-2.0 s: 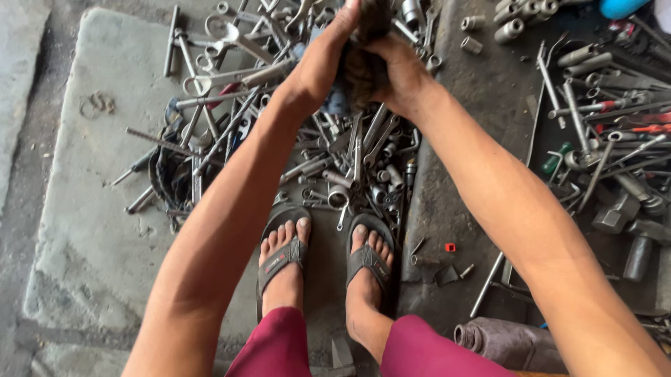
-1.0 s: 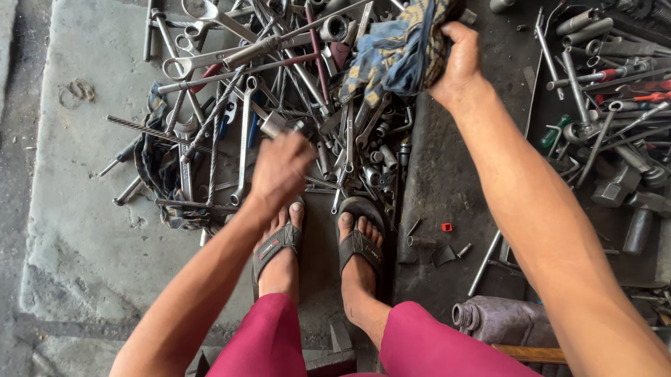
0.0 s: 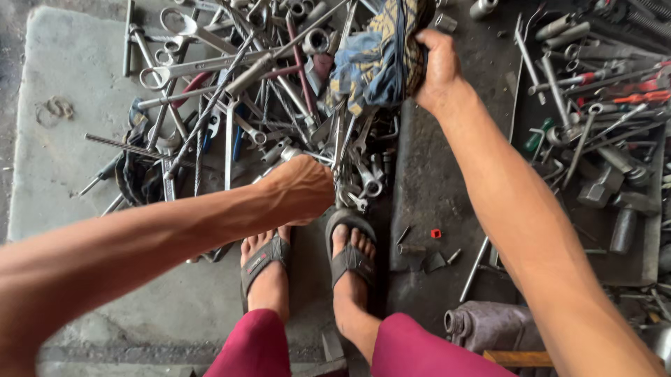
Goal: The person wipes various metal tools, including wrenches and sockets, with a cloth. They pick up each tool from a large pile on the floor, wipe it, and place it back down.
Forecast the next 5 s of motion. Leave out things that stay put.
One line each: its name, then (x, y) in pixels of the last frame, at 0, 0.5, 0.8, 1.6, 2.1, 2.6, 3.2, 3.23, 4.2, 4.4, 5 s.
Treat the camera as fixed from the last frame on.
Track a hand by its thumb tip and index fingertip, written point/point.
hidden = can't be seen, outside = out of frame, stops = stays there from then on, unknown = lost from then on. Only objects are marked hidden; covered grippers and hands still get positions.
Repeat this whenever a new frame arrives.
blue and yellow patterned cloth: (380, 58) (403, 52) (384, 53) (311, 50) (304, 76) (317, 63) (329, 81) (317, 88) (360, 161) (331, 83) outside
long T-handle socket wrench: (338, 168) (375, 174) (320, 54) outside outside outside (273, 2) (277, 5) (202, 26) (264, 5) (316, 34)
left hand: (317, 203)/(312, 194) (278, 179)/(250, 184) (306, 66)/(313, 89) outside outside outside/(308, 9) outside outside outside (267, 4)/outside (303, 53)/(310, 29)
right hand: (416, 33)/(390, 36) (448, 38)/(409, 32) (427, 45)/(386, 35) (312, 34)/(304, 41) (302, 67)/(295, 78) (317, 79)/(311, 82) (335, 97)/(337, 98) (325, 103)/(330, 102) (366, 136)/(370, 137) (322, 101)/(317, 106) outside

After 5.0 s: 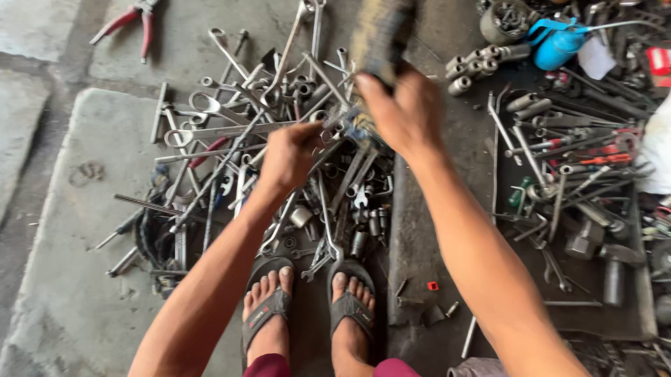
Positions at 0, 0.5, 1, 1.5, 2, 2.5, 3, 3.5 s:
blue and yellow patterned cloth: (380, 58) (349, 158) (393, 151) (379, 134) (341, 187) (370, 162) (340, 151) (363, 150)
long T-handle socket wrench: (325, 125) (304, 119) (328, 171) (314, 181) (316, 167) (333, 205) (330, 197) (290, 126)
left hand: (314, 138)/(321, 121) (310, 146)/(316, 137) (308, 167)/(324, 160) (306, 186)/(317, 183) (308, 171)/(314, 167) (323, 210)/(335, 200) (316, 205)/(331, 191) (303, 171)/(317, 177)
right hand: (360, 84)/(368, 102) (347, 136)/(352, 151) (420, 110)/(410, 115) (400, 126)/(392, 137) (359, 171)/(341, 185) (397, 130)/(377, 140) (367, 136)/(350, 145) (333, 171)/(346, 156)

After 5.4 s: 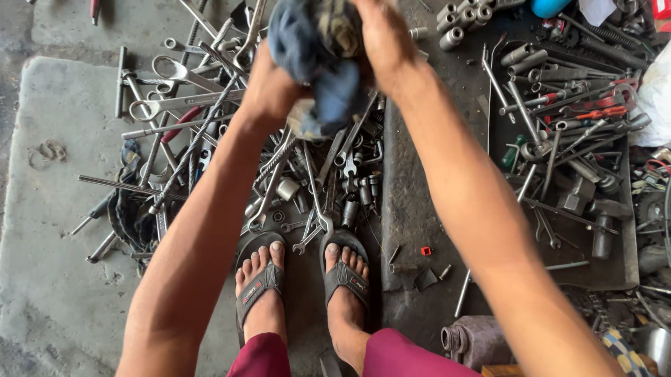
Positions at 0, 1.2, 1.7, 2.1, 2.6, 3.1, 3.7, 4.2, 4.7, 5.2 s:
blue and yellow patterned cloth: (317, 58) (215, 52) (232, 61) (299, 74) (237, 88) (287, 106) (245, 74) (275, 26) (294, 36) (230, 34)
short T-handle socket wrench: hidden hidden (375, 155) (368, 134) (351, 86) (331, 95) (302, 87) (328, 64) (344, 89) (558, 154)
left hand: (318, 58)/(310, 27) (187, 37)/(214, 29) (239, 66)/(249, 57) (323, 77)/(322, 50) (231, 73)/(250, 96) (307, 102)/(312, 102) (232, 47)/(249, 55) (298, 24)/(303, 43) (301, 55)/(294, 76) (247, 27)/(245, 54)
right hand: outside (383, 157)/(377, 154) (386, 143)/(390, 141) (320, 93)/(319, 101) (377, 102)/(370, 121) (339, 104)/(336, 80) (329, 108)/(333, 124) (311, 90)/(321, 107) (351, 97)/(346, 113) (551, 171)/(536, 167)

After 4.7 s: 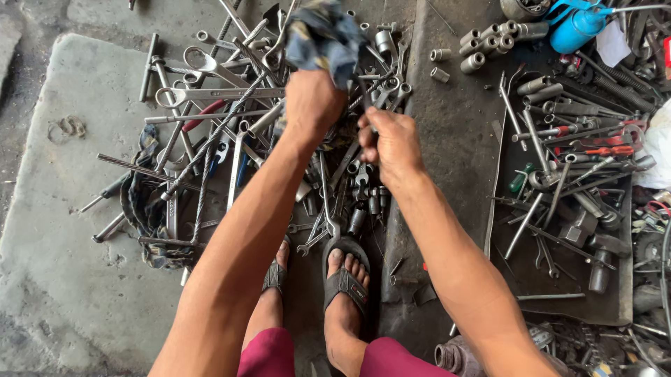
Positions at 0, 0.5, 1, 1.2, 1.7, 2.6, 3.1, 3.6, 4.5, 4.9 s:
blue and yellow patterned cloth: (323, 44) (262, 34) (262, 38) (269, 40) (268, 41) (274, 45) (273, 48) (350, 58) (330, 67) (315, 55)
short T-handle socket wrench: (367, 102) (560, 188) hidden hidden hidden hidden hidden hidden hidden hidden
small open-end wrench: (362, 176) (362, 176) (362, 176) (355, 173) (394, 135) (417, 141) stops
thick deep metal socket: (356, 220) (356, 220) (356, 220) (356, 220) (356, 220) (350, 219) (369, 178) (367, 163) (360, 99) (352, 97)
left hand: (327, 64)/(318, 82) (281, 30)/(273, 56) (284, 38)/(276, 58) (289, 42)/(280, 61) (291, 45)/(280, 63) (296, 50)/(285, 67) (294, 57)/(289, 71) (367, 78)/(364, 78) (329, 51)/(338, 76) (319, 48)/(323, 55)
right hand: (373, 110)/(366, 125) (551, 203)/(537, 198) (362, 187)/(374, 177) (354, 189)/(367, 181) (415, 141)/(425, 125) (358, 221)/(357, 201) (373, 185)/(376, 176) (372, 95)/(368, 78) (344, 91)/(363, 89) (351, 92)/(358, 86)

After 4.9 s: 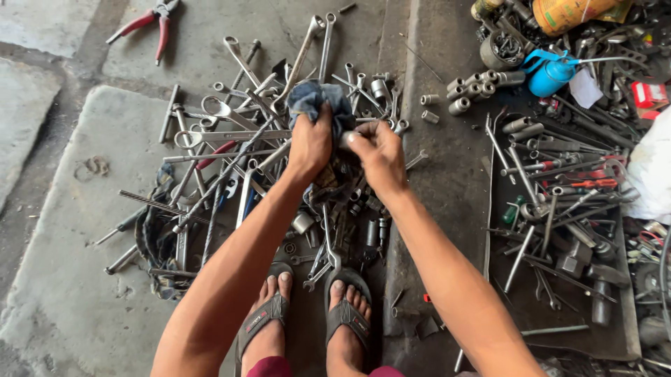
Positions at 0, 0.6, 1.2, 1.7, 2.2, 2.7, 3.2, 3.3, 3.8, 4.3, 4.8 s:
blue and yellow patterned cloth: (320, 110) (286, 121) (318, 140) (307, 137) (338, 142) (300, 141) (294, 143) (294, 136) (297, 139) (346, 148) (336, 144)
thick deep metal socket: (350, 139) (364, 124) (339, 162) (347, 143) (346, 152) (346, 160) (553, 140) hidden hidden hidden hidden
left hand: (323, 105)/(326, 110) (275, 100)/(291, 103) (322, 132)/(328, 138) (294, 127)/(300, 131) (334, 148)/(337, 147) (300, 142)/(292, 153) (291, 126)/(284, 142) (291, 124)/(286, 142) (297, 128)/(291, 142) (347, 152)/(345, 156) (349, 159)/(354, 153)
right hand: (350, 139)/(356, 134) (374, 135)/(362, 136) (344, 158)/(346, 149) (362, 139)/(363, 143) (349, 162)/(344, 162) (367, 157)/(366, 163) (547, 136)/(556, 145) (513, 144)/(520, 148) (373, 237)/(377, 226) (366, 168)/(367, 160) (364, 161)/(354, 186)

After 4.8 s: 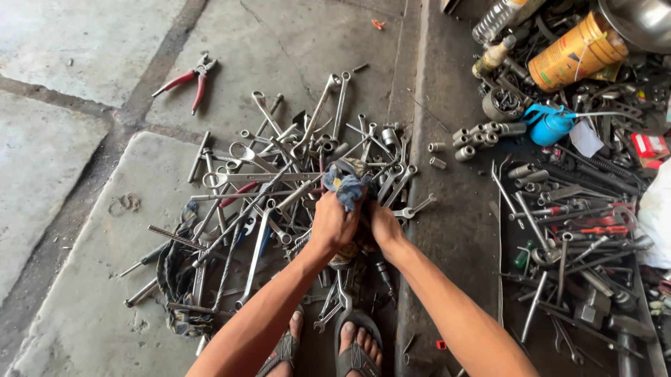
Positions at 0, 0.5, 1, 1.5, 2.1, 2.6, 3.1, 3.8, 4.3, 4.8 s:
blue and yellow patterned cloth: (346, 183) (352, 189) (349, 193) (334, 200) (338, 195) (350, 193) (349, 225) (316, 216) stops
slim deep metal socket: hidden hidden (373, 212) (380, 204) (373, 203) (374, 211) (375, 221) (505, 198) (561, 188) hidden
left hand: (358, 197)/(362, 192) (358, 210)/(350, 204) (352, 203)/(346, 206) (325, 181)/(335, 181) (342, 186)/(345, 199) (354, 204)/(358, 205) (357, 201)/(358, 213) (308, 182)/(306, 195) (300, 176)/(295, 192) (302, 175)/(292, 194)
right hand: (372, 200)/(363, 224) (374, 196)/(362, 213) (376, 194)/(373, 215) (386, 201)/(371, 215) (361, 208)/(364, 207) (378, 205)/(377, 196) (373, 216)/(384, 193) (545, 215)/(540, 219) (370, 235)/(368, 226) (375, 266)/(375, 260)

